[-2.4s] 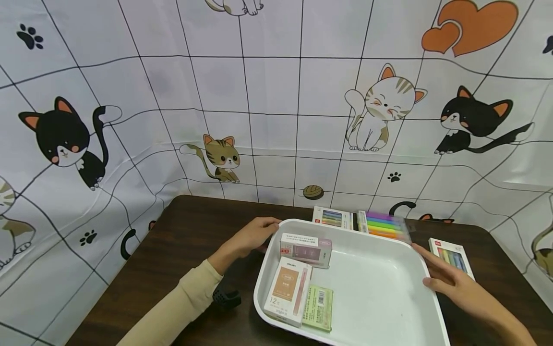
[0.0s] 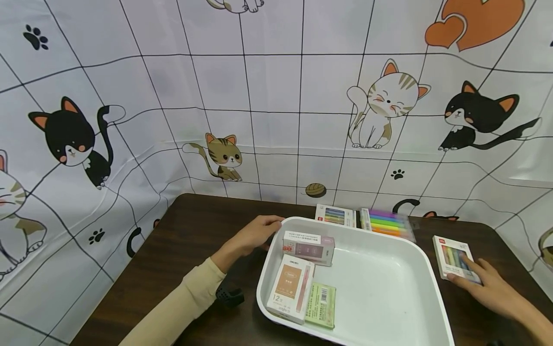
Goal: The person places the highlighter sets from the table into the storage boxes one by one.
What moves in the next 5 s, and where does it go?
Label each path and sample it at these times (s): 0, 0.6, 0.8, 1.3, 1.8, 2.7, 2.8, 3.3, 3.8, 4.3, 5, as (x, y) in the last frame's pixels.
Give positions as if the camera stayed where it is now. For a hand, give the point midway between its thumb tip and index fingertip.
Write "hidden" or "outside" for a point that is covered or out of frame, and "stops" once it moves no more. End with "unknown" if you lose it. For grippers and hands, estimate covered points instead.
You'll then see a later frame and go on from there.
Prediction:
white box of pastel highlighters: (455, 259) (456, 258) (456, 258) (454, 258) (450, 256) (449, 258) (450, 258) (454, 254) (453, 243) (433, 245) (406, 263)
right hand: (453, 261) (452, 261) (451, 262) (450, 263) (447, 261) (459, 254) (461, 253) (467, 250) (468, 239) (444, 241) (416, 253)

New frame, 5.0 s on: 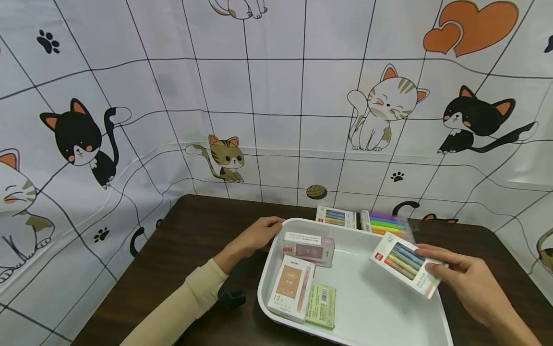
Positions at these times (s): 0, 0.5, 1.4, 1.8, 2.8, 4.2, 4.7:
white box of pastel highlighters: (405, 263) (392, 282) (378, 313) (377, 319) stops
right hand: (416, 254) (399, 271) (387, 301) (383, 305) (388, 278) (412, 222) (408, 225)

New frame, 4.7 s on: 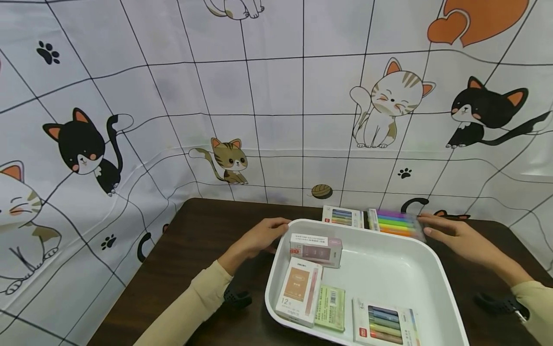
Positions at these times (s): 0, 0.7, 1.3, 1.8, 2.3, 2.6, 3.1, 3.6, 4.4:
clear pack of rainbow highlighters: (397, 224) (397, 224) (396, 224) (397, 223) (399, 222) (399, 222) (400, 221) (409, 211) (409, 219)
right hand: (417, 223) (407, 223) (405, 224) (405, 224) (407, 222) (411, 220) (415, 215) (426, 206) (428, 211)

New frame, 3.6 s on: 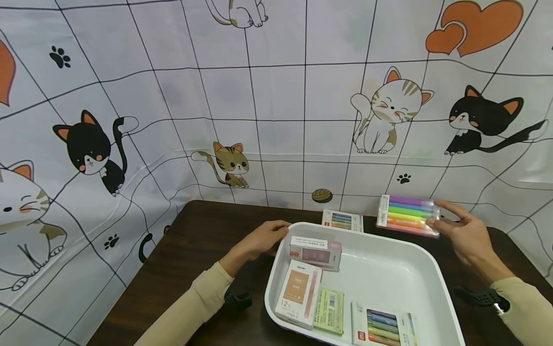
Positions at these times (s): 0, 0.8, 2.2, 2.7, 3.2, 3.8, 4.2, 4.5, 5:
clear pack of rainbow highlighters: (408, 215) (407, 223) (387, 278) (380, 276) (377, 283) stops
right hand: (425, 211) (427, 215) (402, 264) (390, 264) (394, 261) (391, 248) (381, 246) (380, 237) (374, 220)

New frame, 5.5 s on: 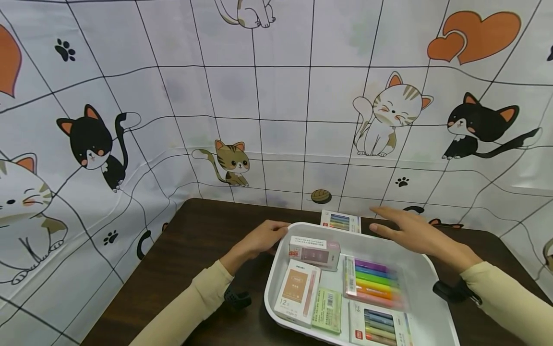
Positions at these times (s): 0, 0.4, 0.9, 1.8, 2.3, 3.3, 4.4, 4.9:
white box of pastel highlighters: (340, 222) (340, 222) (340, 222) (340, 223) (341, 223) (342, 222) (390, 225) (407, 262)
right hand: (367, 217) (358, 217) (353, 224) (350, 223) (351, 227) (353, 217) (406, 221) (423, 254)

